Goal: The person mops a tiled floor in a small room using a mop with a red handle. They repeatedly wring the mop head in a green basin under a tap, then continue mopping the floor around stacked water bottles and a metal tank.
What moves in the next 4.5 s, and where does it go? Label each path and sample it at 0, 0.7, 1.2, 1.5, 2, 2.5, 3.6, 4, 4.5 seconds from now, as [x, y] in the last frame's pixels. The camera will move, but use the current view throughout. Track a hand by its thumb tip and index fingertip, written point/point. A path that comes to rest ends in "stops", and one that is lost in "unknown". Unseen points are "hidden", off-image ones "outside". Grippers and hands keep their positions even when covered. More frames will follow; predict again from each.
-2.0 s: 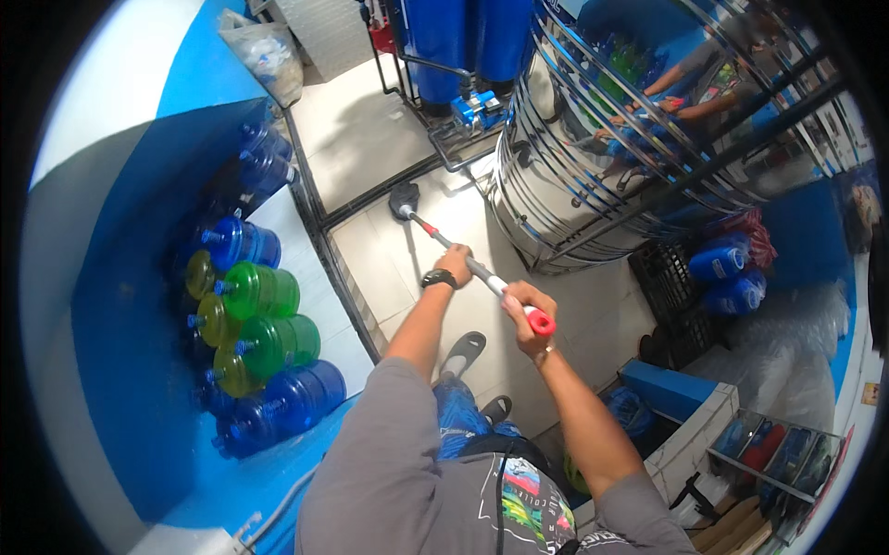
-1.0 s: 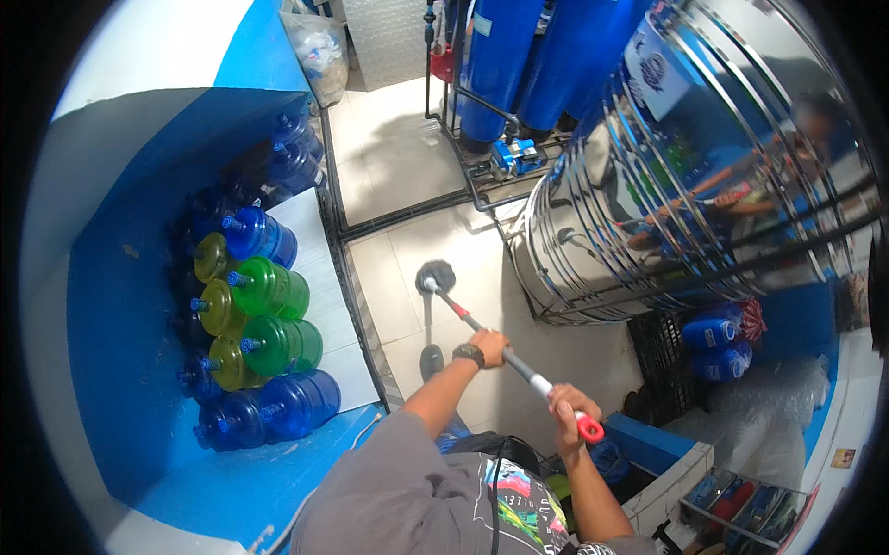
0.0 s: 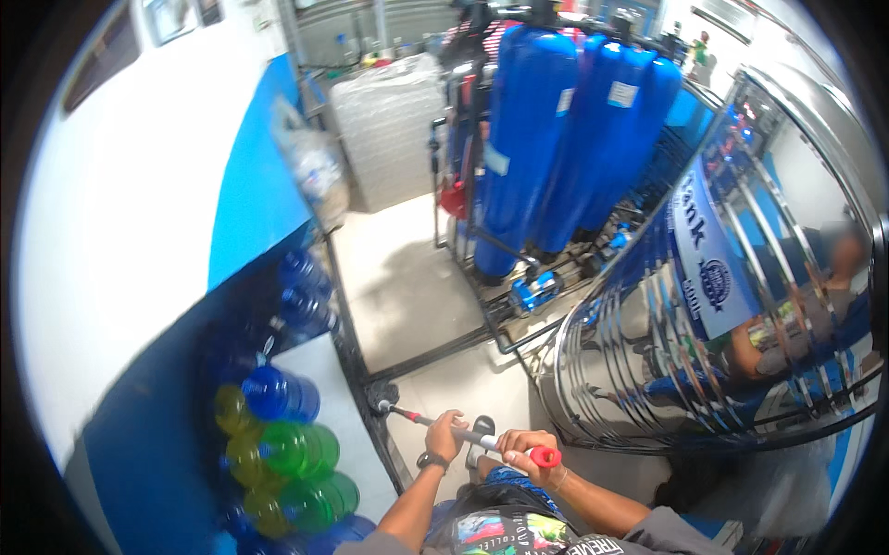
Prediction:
grey mop with red grips: [418, 418] [396, 302] [355, 237] [357, 235] [385, 286] [354, 269] [388, 235] [372, 192] [393, 232]
left hand: [467, 425]/[461, 417] [453, 344]/[444, 345] [395, 279]/[392, 277] [404, 277]/[395, 276] [446, 348]/[448, 344] [397, 311]/[392, 312] [420, 297]/[418, 298] [386, 243]/[387, 239] [418, 301]/[424, 301]
right hand: [506, 455]/[520, 464] [441, 353]/[459, 356] [371, 268]/[378, 272] [382, 259]/[389, 263] [427, 272]/[443, 288] [385, 284]/[395, 292] [402, 267]/[404, 277] [362, 211]/[365, 216] [394, 223]/[395, 238]

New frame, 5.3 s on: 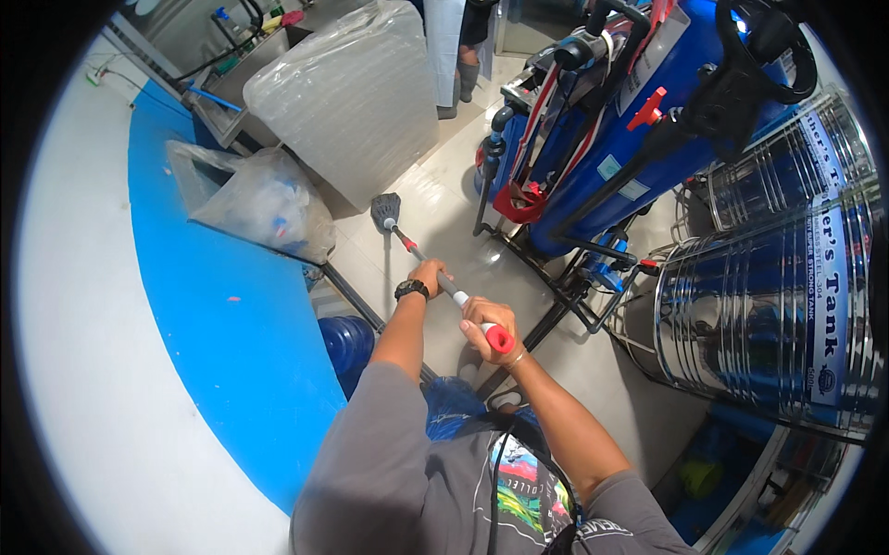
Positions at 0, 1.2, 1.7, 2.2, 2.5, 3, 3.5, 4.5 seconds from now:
grey mop with red grips: [410, 246] [595, 358] [515, 267] [455, 174] [457, 180] [548, 284] [664, 419] [694, 475]
left hand: [453, 279]/[441, 279] [603, 401]/[603, 399] [545, 312]/[535, 309] [480, 234]/[477, 223] [484, 252]/[473, 244] [547, 335]/[543, 330] [608, 429]/[614, 428] [647, 483]/[647, 486]
right hand: [463, 324]/[479, 331] [673, 459]/[669, 468] [597, 351]/[601, 363] [485, 254]/[491, 257] [474, 281]/[487, 280] [591, 405]/[604, 408] [674, 503]/[674, 505] [683, 528]/[677, 534]

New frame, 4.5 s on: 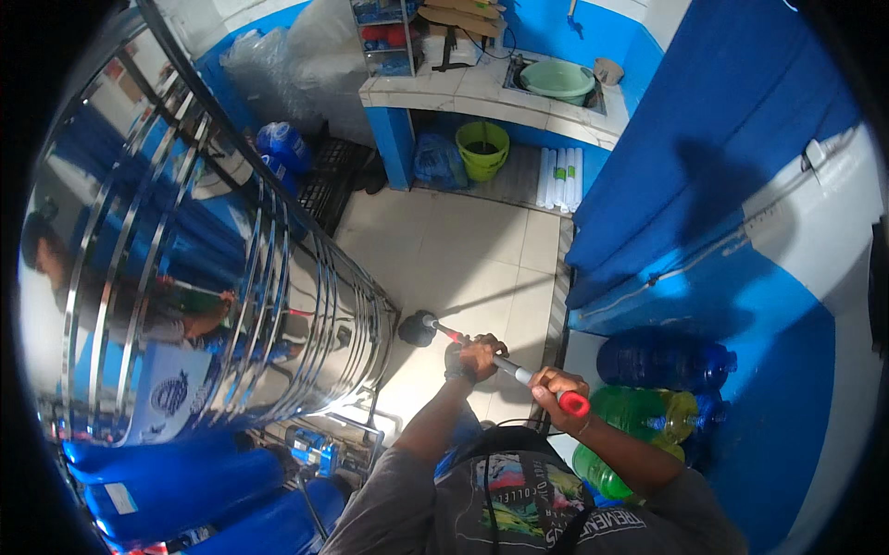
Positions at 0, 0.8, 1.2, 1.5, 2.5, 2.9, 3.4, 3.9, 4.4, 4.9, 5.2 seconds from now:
grey mop with red grips: [457, 337] [430, 194] [472, 212] [442, 187] [458, 118] [572, 100] outside outside outside outside outside
left hand: [497, 364]/[502, 356] [482, 246]/[476, 238] [525, 268]/[523, 265] [491, 223]/[484, 225] [487, 155]/[483, 154] [590, 56]/[586, 61] [605, 59]/[601, 45] [600, 16]/[591, 15] [589, 14]/[588, 18] stops
right hand: [532, 393]/[544, 403] [487, 248]/[491, 243] [552, 245]/[561, 248] [511, 203]/[518, 201] [504, 92]/[509, 88] [534, 143]/[546, 130] outside outside outside outside outside

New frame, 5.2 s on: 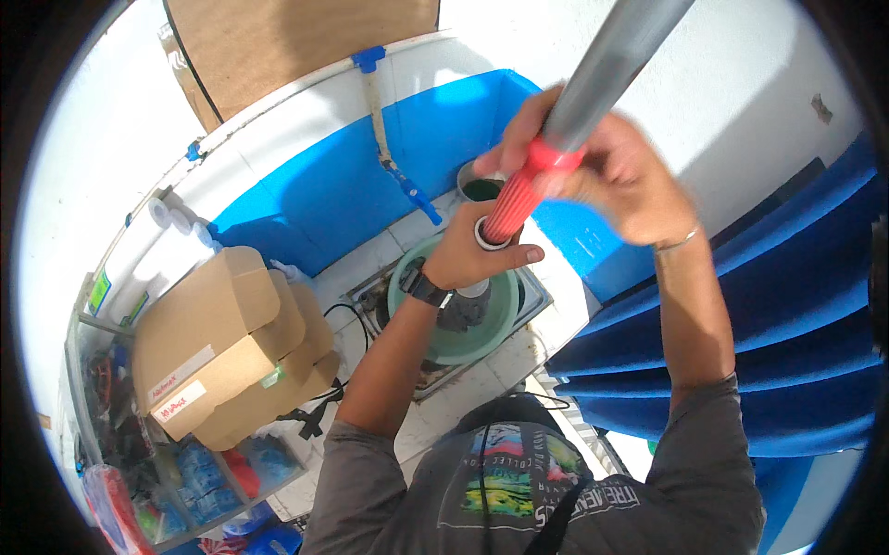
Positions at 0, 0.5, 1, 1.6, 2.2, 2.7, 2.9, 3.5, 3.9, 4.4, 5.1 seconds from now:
grey mop with red grips: [528, 191] [495, 215] [539, 240] [569, 226] [598, 247] [589, 252] [613, 226] [627, 232] [587, 279] [616, 270] [659, 244]
left hand: [537, 258]/[519, 231] [512, 249]/[505, 229] [533, 280]/[535, 254] [548, 271]/[547, 252] [559, 284]/[560, 268] [558, 296]/[561, 280] [570, 283]/[568, 270] [567, 280]/[564, 270] [549, 296]/[546, 279] [567, 288]/[554, 278] [596, 259]/[577, 253]
right hand: [524, 202]/[506, 161] [475, 233]/[495, 182] [512, 278]/[518, 235] [558, 236]/[564, 230] [596, 279]/[611, 254] [565, 272]/[582, 253] [602, 251]/[618, 234] [607, 260]/[612, 232] [540, 261]/[570, 282] [597, 251]/[611, 275] [658, 236]/[661, 258]

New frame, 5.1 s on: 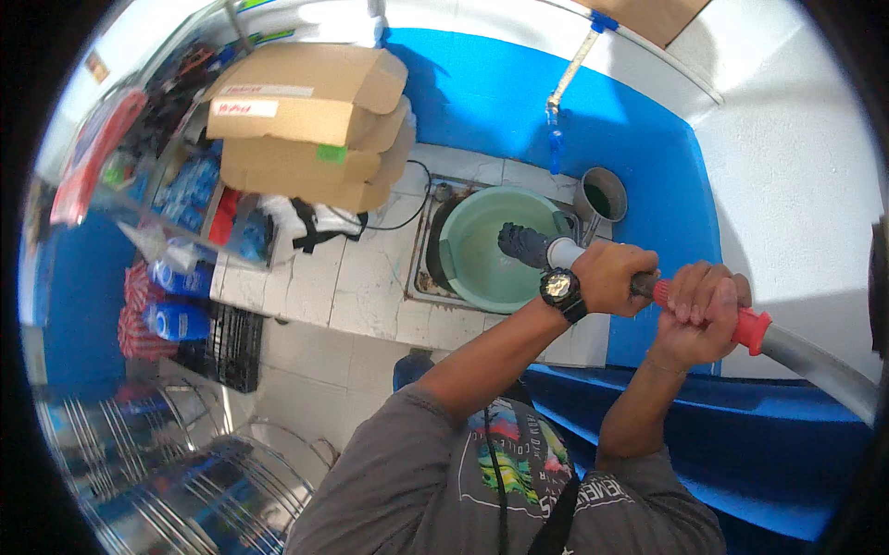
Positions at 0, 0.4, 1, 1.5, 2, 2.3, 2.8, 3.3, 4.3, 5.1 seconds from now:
grey mop with red grips: [713, 312] [720, 322] [709, 339] [618, 543] [362, 470] [333, 488] [314, 484] [303, 471] [263, 423] [215, 399]
left hand: [651, 295]/[641, 276] [659, 293]/[651, 280] [655, 309]/[642, 294] [549, 445]/[516, 430] [375, 455]/[349, 447] [362, 453]/[351, 450] [378, 441]/[368, 435] [367, 433]/[360, 429] [341, 384]/[333, 383] [276, 385]/[271, 390]
right hand: [725, 284]/[713, 308] [733, 308]/[720, 330] [712, 341]/[704, 355] outside [327, 505]/[341, 504] [300, 554]/[301, 548] [369, 525]/[370, 523] [377, 541]/[389, 535] [298, 442]/[309, 439] [251, 450]/[257, 445]

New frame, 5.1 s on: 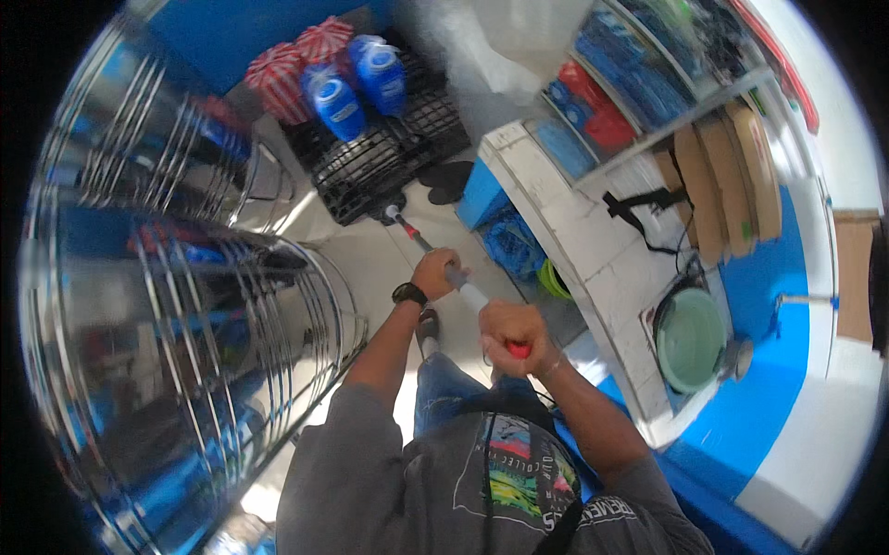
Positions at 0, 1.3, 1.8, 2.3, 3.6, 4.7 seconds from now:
grey mop with red grips: [413, 233] [522, 320] [576, 439] [595, 472] [466, 389] [498, 489]
left hand: [469, 274]/[455, 272] [510, 341]/[508, 337] [554, 459]/[555, 454] [567, 497]/[562, 486] [448, 398]/[456, 394] [480, 507]/[487, 500]
right hand: [489, 348]/[507, 351] [531, 439]/[541, 447] [578, 548]/outside [581, 550]/outside [472, 510]/[477, 516] outside

